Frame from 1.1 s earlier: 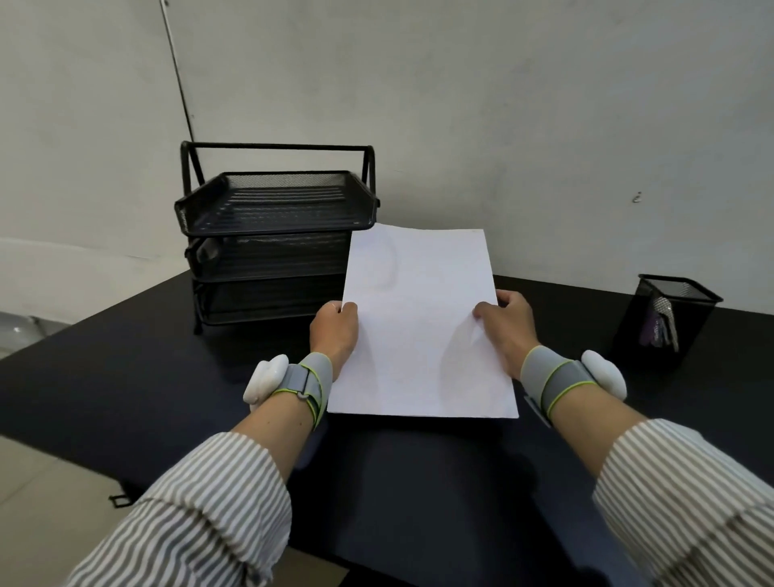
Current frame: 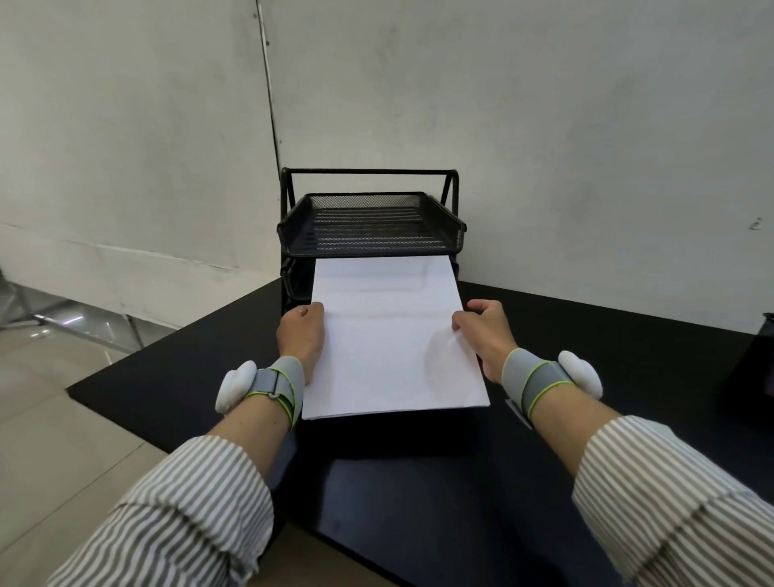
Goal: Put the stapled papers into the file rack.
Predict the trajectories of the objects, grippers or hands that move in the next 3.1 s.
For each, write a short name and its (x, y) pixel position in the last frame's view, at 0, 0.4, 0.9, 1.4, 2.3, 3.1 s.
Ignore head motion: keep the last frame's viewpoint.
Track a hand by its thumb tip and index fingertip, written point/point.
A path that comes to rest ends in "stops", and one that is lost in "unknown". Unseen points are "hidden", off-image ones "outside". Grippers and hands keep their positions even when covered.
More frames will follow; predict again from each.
stapled white papers: (389, 329) (379, 314) (376, 306) (374, 297) (372, 269) (366, 266)
left hand: (317, 310)/(309, 320) (328, 315)/(332, 328) (331, 309)/(334, 319) (337, 310)/(349, 326) (339, 301)/(340, 302) (336, 290)/(336, 295)
right hand: (457, 321)/(469, 303) (443, 303)/(461, 290) (422, 333)/(419, 348) (425, 312)/(422, 317) (414, 299)/(413, 307) (409, 289)/(405, 304)

